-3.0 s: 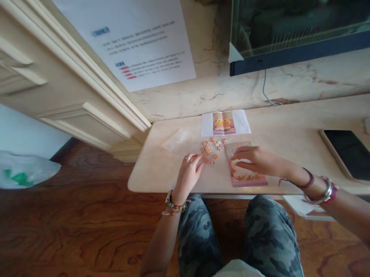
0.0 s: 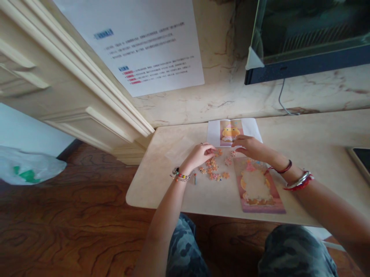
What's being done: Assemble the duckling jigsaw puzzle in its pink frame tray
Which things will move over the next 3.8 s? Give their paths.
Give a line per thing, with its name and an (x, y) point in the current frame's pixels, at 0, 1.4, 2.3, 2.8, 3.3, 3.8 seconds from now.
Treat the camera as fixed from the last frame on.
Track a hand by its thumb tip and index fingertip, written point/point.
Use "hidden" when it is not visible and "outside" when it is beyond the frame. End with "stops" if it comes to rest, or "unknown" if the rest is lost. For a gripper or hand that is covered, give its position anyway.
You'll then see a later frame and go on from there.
left hand: (213, 155)/(216, 153) (206, 154)/(208, 156) (205, 153)/(209, 151) (205, 153)/(209, 151) (204, 153)/(209, 152) (208, 156)/(209, 155)
right hand: (236, 150)/(232, 150) (224, 161)/(219, 160) (225, 163)/(225, 163) (222, 163)/(215, 164) (219, 161)/(217, 162) (223, 155)/(218, 154)

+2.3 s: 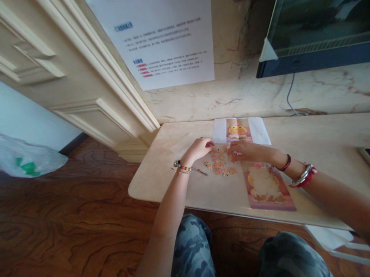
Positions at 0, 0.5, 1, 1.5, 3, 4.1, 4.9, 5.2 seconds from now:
left hand: (211, 148)/(215, 147) (211, 148)/(215, 147) (210, 149)/(215, 147) (213, 152)/(215, 151) (209, 149)/(214, 149) (239, 168)/(241, 168) (241, 177)/(248, 175) (241, 178)/(248, 176)
right hand: (232, 158)/(231, 158) (228, 158)/(222, 160) (225, 156)/(223, 158) (230, 151)/(224, 150) (211, 167)/(211, 169) (263, 170)/(259, 172) (261, 175)/(255, 179) (262, 175)/(254, 178)

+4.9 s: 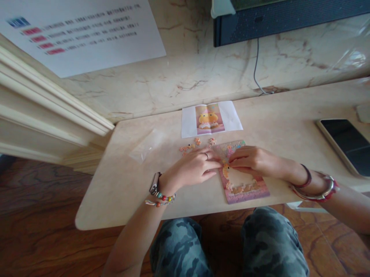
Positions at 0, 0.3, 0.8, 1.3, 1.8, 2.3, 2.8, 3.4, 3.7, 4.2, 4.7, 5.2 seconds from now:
yellow puzzle piece with black eye: (227, 167) (227, 168) (228, 167) (227, 166) (224, 159) hidden hidden hidden hidden hidden hidden hidden
yellow puzzle piece with black eye: hidden hidden hidden hidden hidden hidden (195, 146) (206, 158) (210, 152) (243, 158) (241, 159) (244, 161)
left hand: (216, 173)/(223, 169) (216, 174)/(223, 170) (215, 173)/(223, 170) (216, 173)/(223, 171) (191, 149)/(197, 146) (182, 148)/(186, 147) (180, 148)/(185, 147) (183, 147)/(188, 146) (184, 146)/(188, 145) (225, 173)/(228, 170) (222, 170)/(225, 167) (237, 185)/(245, 170)
right hand: (235, 168)/(230, 172) (236, 168)/(229, 172) (236, 167)/(230, 169) (235, 166)/(230, 167) (226, 160)/(224, 159) (199, 146)/(197, 147) (197, 145)/(194, 147) (211, 154)/(209, 160) (215, 151)/(212, 152) (247, 158)/(247, 159) (250, 158)/(244, 159) (250, 156)/(246, 161)

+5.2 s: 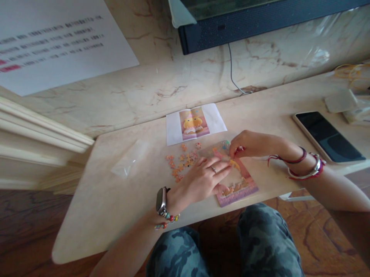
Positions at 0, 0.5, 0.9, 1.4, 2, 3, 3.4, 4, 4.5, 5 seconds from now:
yellow-orange puzzle piece: hidden hidden hidden hidden hidden hidden (182, 154) (195, 151) (198, 150) (228, 155)
left hand: (226, 187)/(232, 171) (226, 188)/(231, 171) (215, 176)/(220, 168) (176, 151)/(176, 154) (174, 151)/(177, 152) (170, 159)/(174, 157) (171, 158)/(174, 157) (172, 160)/(173, 159) (171, 159)/(173, 159) (196, 163)/(198, 162)
right hand: (235, 156)/(233, 162) (235, 156)/(236, 159) (233, 154)/(234, 156) (202, 146)/(198, 145) (200, 140)/(195, 143) (184, 158)/(185, 158) (186, 154)/(183, 156) (197, 150)/(195, 150) (201, 149)/(196, 148) (232, 155)/(226, 155)

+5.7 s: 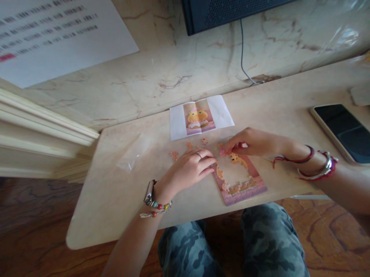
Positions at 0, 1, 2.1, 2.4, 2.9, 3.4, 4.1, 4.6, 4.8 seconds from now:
small yellow and pink puzzle piece: hidden hidden hidden hidden (189, 167) (224, 153) (232, 156) (221, 159) (222, 159)
left hand: (214, 169)/(216, 164) (216, 172)/(220, 161) (222, 163)/(228, 152) (183, 153)/(186, 151) (176, 179)/(173, 175) (194, 161)/(196, 160) (208, 167)/(214, 162) (207, 168)/(214, 162) (209, 171)/(218, 162)
right hand: (235, 151)/(225, 157) (237, 152)/(234, 160) (245, 151)/(235, 158) (208, 142)/(203, 144) (193, 178)/(195, 178) (225, 156)/(224, 154) (235, 157)/(233, 158) (223, 159)/(222, 159) (224, 160)/(224, 159)

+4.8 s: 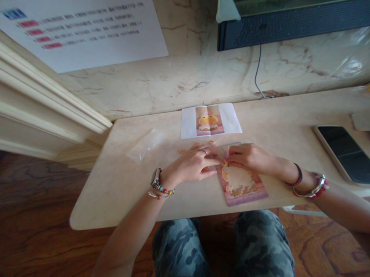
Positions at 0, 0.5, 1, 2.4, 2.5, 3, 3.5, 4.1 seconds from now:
yellow puzzle piece with dark spot: hidden hidden hidden (199, 163) (199, 163) (239, 167) (232, 163) (231, 166)
left hand: (215, 171)/(223, 165) (215, 172)/(224, 166) (216, 170)/(221, 166) (186, 164)/(190, 159) (186, 164)/(190, 159) (206, 163)/(211, 160) (209, 165)/(209, 168) (206, 162)/(210, 162)
right hand: (229, 163)/(229, 162) (231, 163)/(232, 165) (234, 167)/(234, 169) (200, 165)/(202, 165) (201, 164)/(202, 163) (240, 164)/(238, 167) (238, 163)/(231, 163) (234, 172)/(234, 170)

